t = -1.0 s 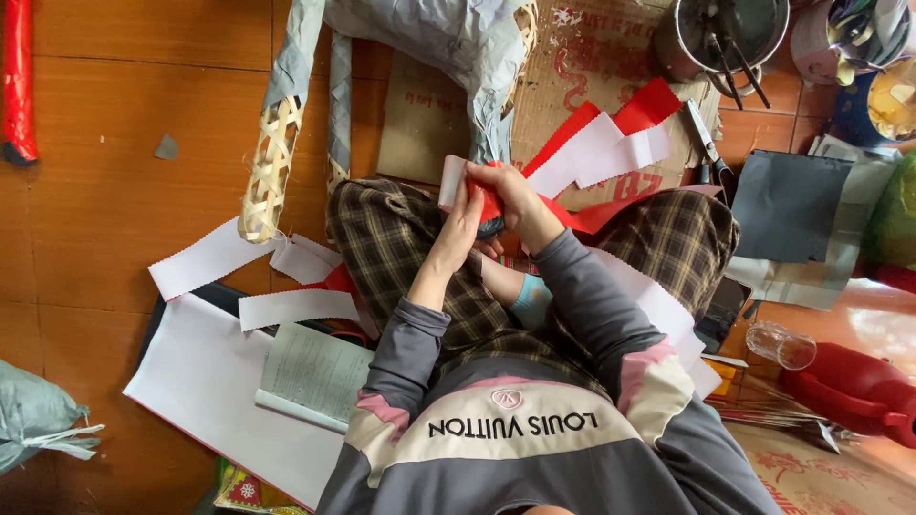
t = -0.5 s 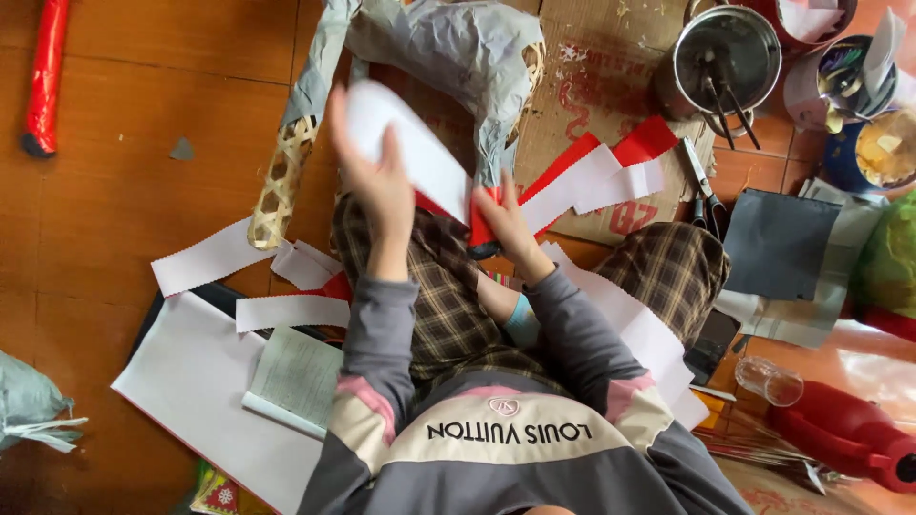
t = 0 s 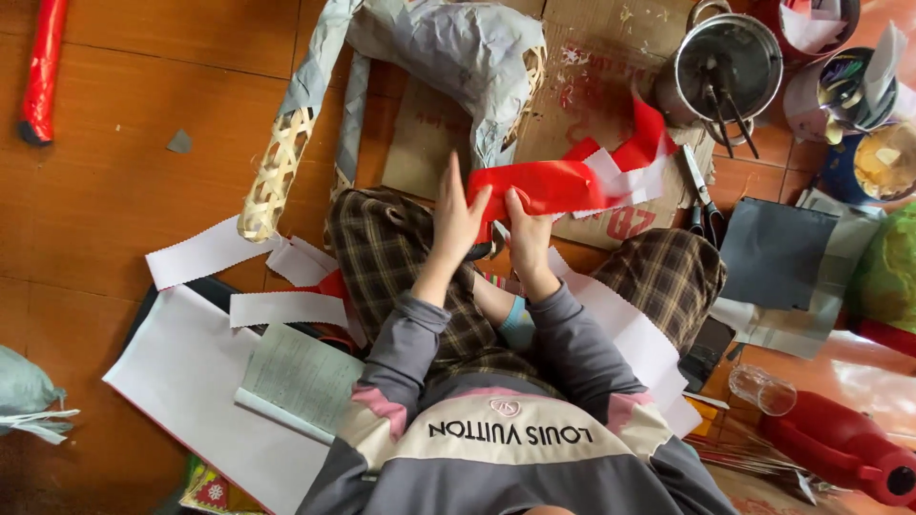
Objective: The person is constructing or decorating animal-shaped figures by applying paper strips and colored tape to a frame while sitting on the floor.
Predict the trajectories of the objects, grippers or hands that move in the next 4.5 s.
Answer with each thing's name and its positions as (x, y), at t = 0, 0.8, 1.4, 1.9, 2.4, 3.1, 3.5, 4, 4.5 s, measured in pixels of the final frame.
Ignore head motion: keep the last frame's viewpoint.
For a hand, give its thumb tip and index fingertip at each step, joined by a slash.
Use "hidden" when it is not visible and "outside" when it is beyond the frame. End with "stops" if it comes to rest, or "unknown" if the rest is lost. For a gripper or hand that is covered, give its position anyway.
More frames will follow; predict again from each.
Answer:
red paper strip with white backing: (541, 186) (555, 193) (379, 88) (525, 175) (577, 173) (525, 179) (418, 141) (552, 152) (532, 152)
left hand: (491, 186)/(453, 152) (511, 213)/(484, 180) (395, 84)/(345, 46) (484, 180)/(448, 136) (501, 189)/(465, 160) (495, 189)/(471, 153) (394, 119)/(351, 86) (499, 153)/(468, 108) (506, 170)/(480, 147)
right hand: (513, 187)/(519, 186) (473, 170)/(478, 194) (468, 172)/(495, 143) (502, 182)/(500, 189) (672, 163)/(677, 170) (452, 162)/(467, 180) (459, 164)/(465, 173) (514, 159)/(524, 156) (543, 148)/(555, 150)

